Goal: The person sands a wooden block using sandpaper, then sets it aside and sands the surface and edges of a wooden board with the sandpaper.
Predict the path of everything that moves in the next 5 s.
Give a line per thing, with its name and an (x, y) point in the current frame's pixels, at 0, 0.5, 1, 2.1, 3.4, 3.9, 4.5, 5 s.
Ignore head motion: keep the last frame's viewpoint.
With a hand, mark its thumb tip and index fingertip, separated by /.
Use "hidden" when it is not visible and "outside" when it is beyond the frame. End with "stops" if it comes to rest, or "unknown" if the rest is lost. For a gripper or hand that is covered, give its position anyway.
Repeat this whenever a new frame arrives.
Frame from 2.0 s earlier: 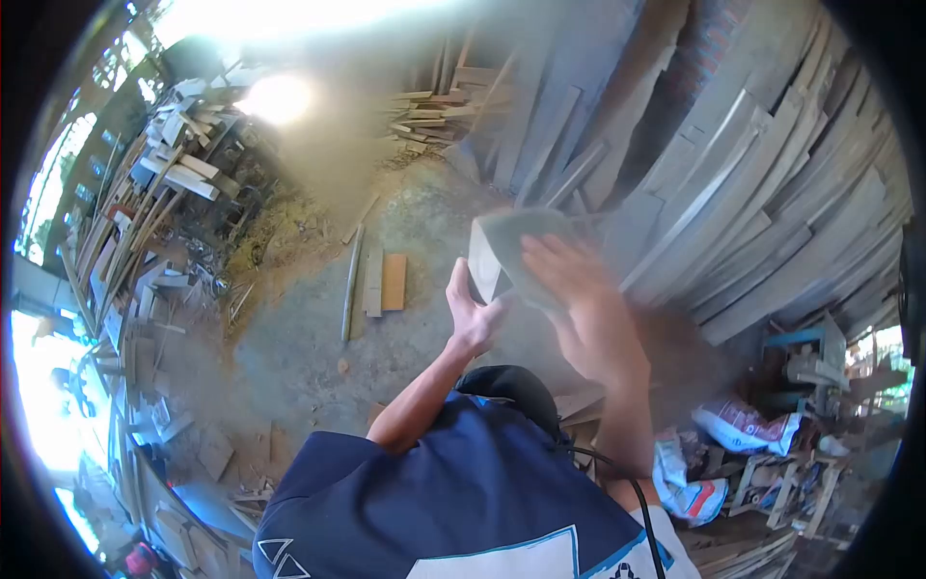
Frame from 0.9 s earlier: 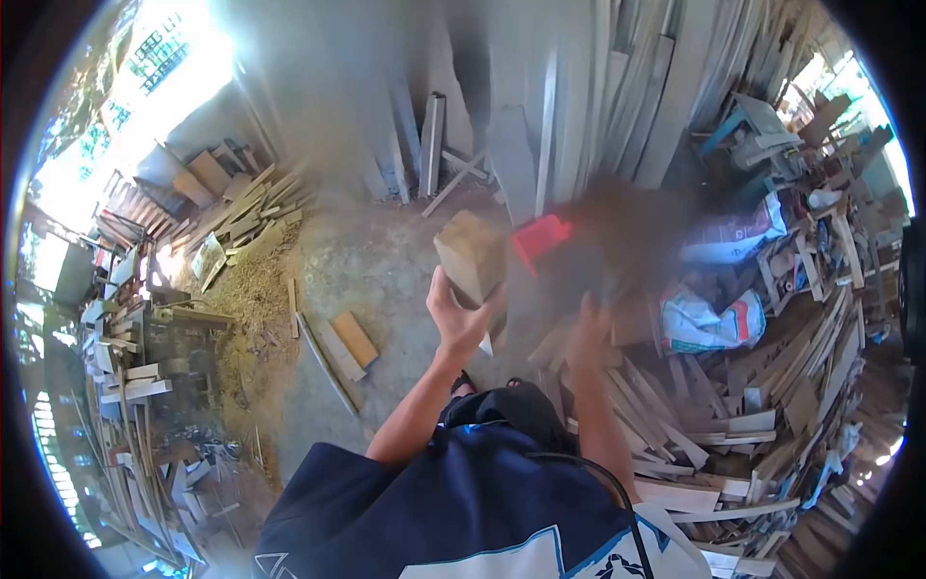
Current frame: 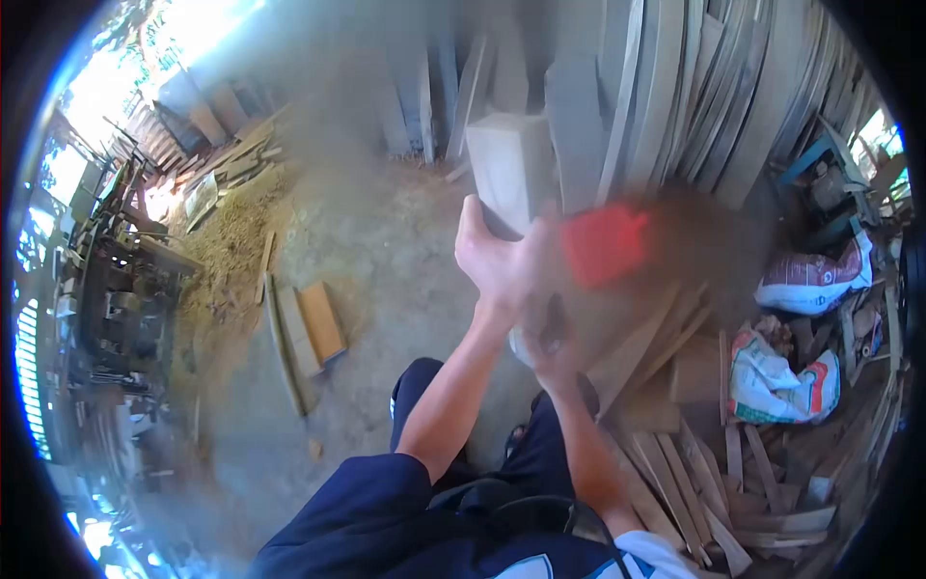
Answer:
thick wooden block: (518, 195) (637, 279) (650, 361) (631, 364) stops
blue-grey sandpaper sheet: (527, 339) hidden hidden (666, 418) (599, 289) (490, 269) (488, 288) (440, 316)
narrow wooden board: (299, 333) (299, 333) (299, 333) (299, 333) (298, 344) (294, 306) (453, 306) (446, 315)
left hand: (552, 202)/(507, 213) (601, 312)/(584, 276) (636, 388)/(634, 386) (619, 397)/(608, 393) (307, 360)/(317, 366) (293, 311)/(279, 318) (433, 296)/(418, 300) (411, 294)/(426, 299)
right hand: (517, 335)/(544, 309) (633, 309)/(634, 302) (664, 368)/(661, 369) (661, 436)/(659, 436) (616, 301)/(629, 292) (510, 272)/(512, 266) (501, 289)/(500, 280) (440, 336)/(439, 317)

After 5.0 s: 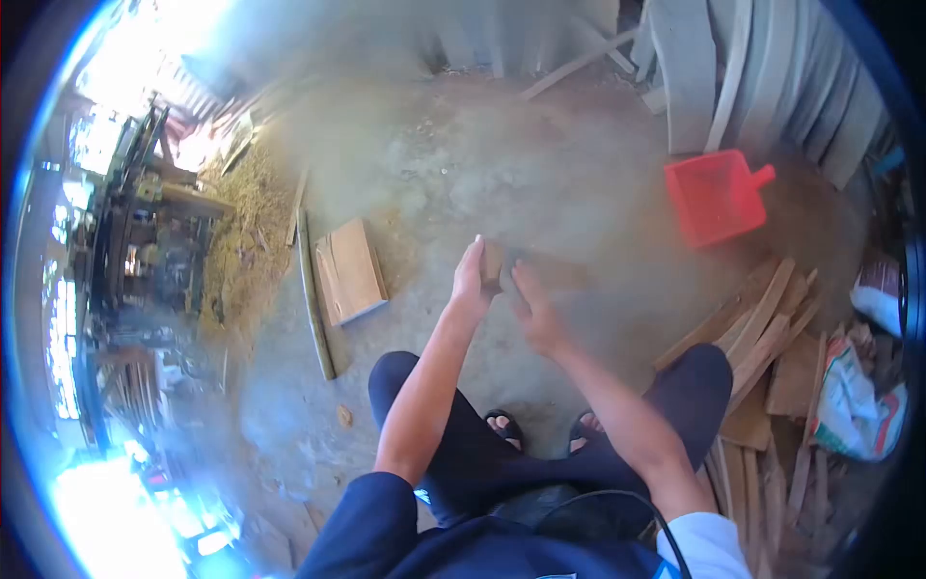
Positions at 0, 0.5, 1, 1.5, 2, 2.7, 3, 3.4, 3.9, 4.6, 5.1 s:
blue-grey sandpaper sheet: (514, 272) (535, 262) (543, 257) (533, 248) (507, 239) (569, 274) (546, 260) (541, 258) (574, 271) (526, 246) (504, 251)
narrow wooden board: (524, 271) (518, 274) (515, 264) (528, 265) (532, 278) (532, 279) (522, 274) (511, 294) (537, 301) (529, 283) (530, 279)
left hand: (472, 236)/(494, 244) (472, 244)/(486, 252) (485, 231)/(494, 247) (511, 227)/(511, 242) (495, 229)/(501, 247) (490, 223)/(499, 236) (499, 223)/(501, 235) (494, 236)/(503, 248) (498, 241)/(502, 250) (477, 234)/(488, 239) (469, 237)/(477, 240)
right hand: (511, 302)/(513, 272) (521, 281)/(528, 255) (539, 261)/(538, 250) (542, 259)/(539, 253) (523, 273)/(517, 247) (559, 283)/(558, 275) (550, 282)/(549, 260) (543, 275)/(542, 253) (563, 274)/(568, 264) (536, 266)/(533, 256) (507, 284)/(505, 260)

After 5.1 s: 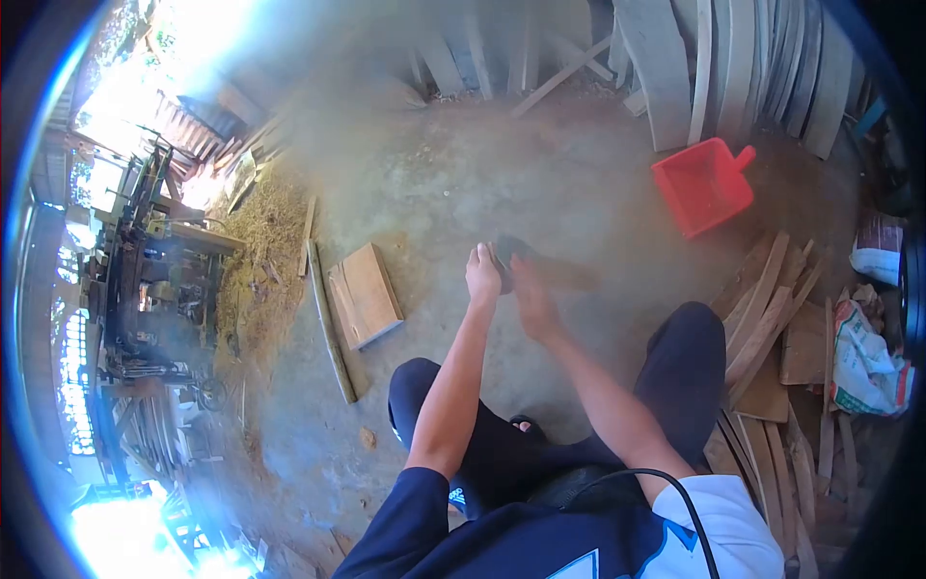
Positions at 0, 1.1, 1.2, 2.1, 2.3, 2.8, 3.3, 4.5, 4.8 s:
blue-grey sandpaper sheet: (511, 255) (568, 273) (538, 258) (563, 255) (570, 260) (576, 265) (582, 269) (559, 273) (548, 259)
left hand: (477, 248)/(484, 251) (491, 235)/(503, 242) (488, 236)/(499, 240) (519, 236)/(525, 247) (512, 236)/(518, 244) (502, 243)/(509, 248) (495, 248)/(505, 254) (493, 240)/(502, 246) (503, 237)/(511, 247)
right hand: (517, 284)/(513, 263) (559, 284)/(561, 274) (538, 272)/(536, 258) (560, 273)/(559, 259) (570, 277)/(568, 260) (572, 271)/(568, 266) (569, 274)/(568, 271) (557, 293)/(556, 275) (549, 291)/(550, 270)

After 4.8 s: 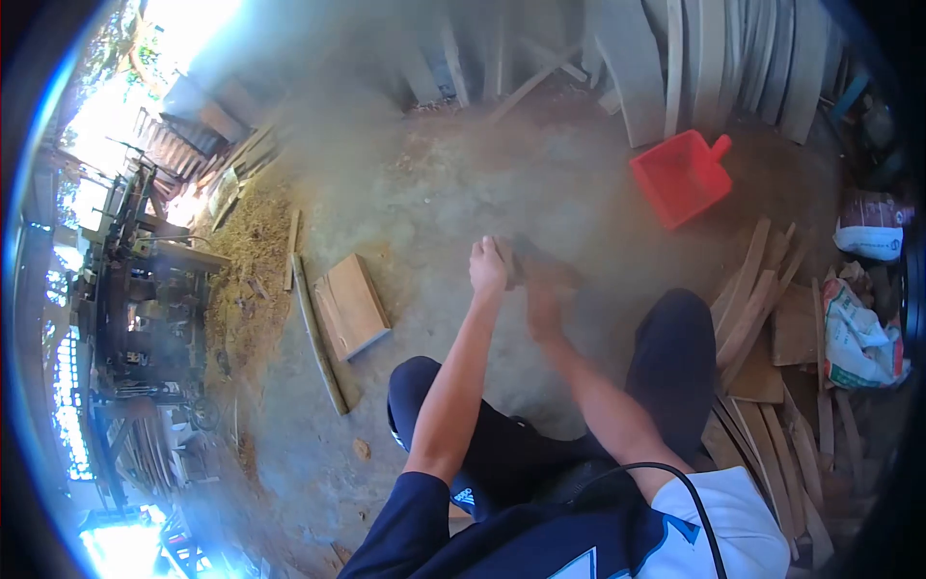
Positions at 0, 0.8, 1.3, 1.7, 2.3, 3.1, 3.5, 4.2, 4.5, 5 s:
blue-grey sandpaper sheet: (530, 256) (497, 250) (510, 251) (521, 248) (573, 279) (501, 258) (471, 253) (502, 264) (463, 250) (469, 245)
narrow wooden board: (527, 268) (537, 269) (523, 275) (531, 277) (539, 270) (485, 260) (470, 274) (482, 280) stops
left hand: (484, 237)/(493, 247) (476, 239)/(489, 243) (468, 253)/(477, 254) (482, 250)/(492, 258) (550, 270)/(522, 261) (486, 279)/(469, 254) (474, 284)/(452, 268) (478, 292)/(454, 275) (478, 285)/(461, 269) (478, 280)/(465, 262)
right hand: (533, 288)/(532, 268) (516, 283)/(508, 260) (518, 278)/(511, 262) (531, 271)/(525, 262) (569, 274)/(563, 276) (515, 268)/(508, 258) (487, 277)/(480, 263) (509, 284)/(506, 271) (487, 275)/(480, 260) (500, 274)/(494, 271)

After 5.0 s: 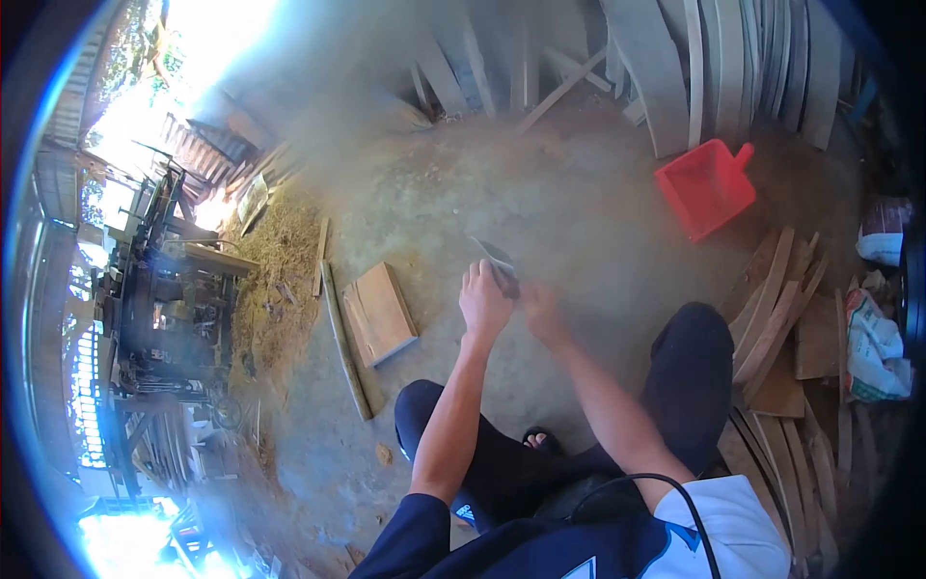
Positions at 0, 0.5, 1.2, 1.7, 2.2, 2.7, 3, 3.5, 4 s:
blue-grey sandpaper sheet: (496, 256) (536, 275) (515, 251) (502, 248) (504, 249) (501, 248) (538, 294) (530, 296) (516, 310)
narrow wooden board: (508, 285) (530, 284) (520, 273) (521, 279) (519, 279) (512, 281) (517, 287) (503, 264) (483, 254)
left hand: (505, 291)/(492, 272) (515, 295)/(506, 274) (517, 281)/(508, 264) (519, 276)/(504, 263) (520, 288)/(503, 265) (514, 289)/(498, 268) (521, 294)/(501, 272) (483, 263)/(475, 259) (520, 272)/(482, 265)
right hand: (527, 285)/(520, 283) (548, 295)/(544, 295) (534, 280)/(526, 280) (529, 266)/(523, 283) (530, 269)/(522, 280) (532, 275)/(523, 272) (537, 285)/(533, 289) (536, 298)/(536, 305) (513, 316)/(511, 308)

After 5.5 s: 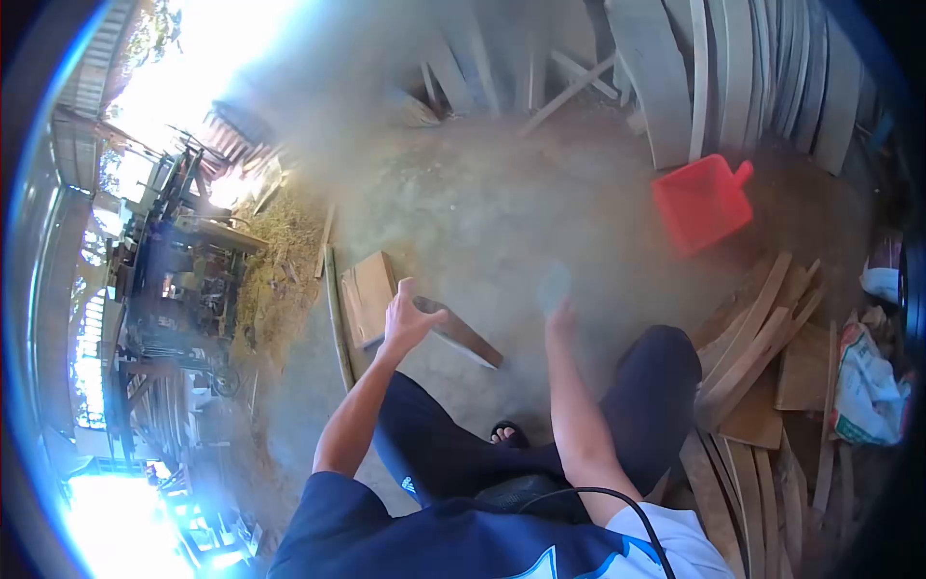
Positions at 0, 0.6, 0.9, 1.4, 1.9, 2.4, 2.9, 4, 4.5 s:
blue-grey sandpaper sheet: (556, 288) (504, 262) (493, 269) (499, 252) (475, 268) (496, 272) (497, 264) (534, 284) (534, 282)
narrow wooden board: (456, 331) (485, 291) (481, 295) (477, 285) (479, 276) (484, 278) (489, 279) (506, 284) (507, 285)
left hand: (443, 313)/(412, 281) (481, 299)/(461, 256) (457, 273)/(473, 271) (456, 264)/(474, 261) (462, 256)/(483, 252) (452, 255)/(471, 246) (463, 256)/(477, 249) (469, 265)/(487, 261) (471, 263)/(490, 263)
right hand: (567, 295)/(561, 300) (517, 283)/(516, 280) (502, 297)/(501, 282) (501, 283)/(502, 263) (470, 291)/(482, 259) (494, 283)/(496, 263) (501, 278)/(499, 260) (529, 280)/(519, 266) (522, 286)/(513, 271)

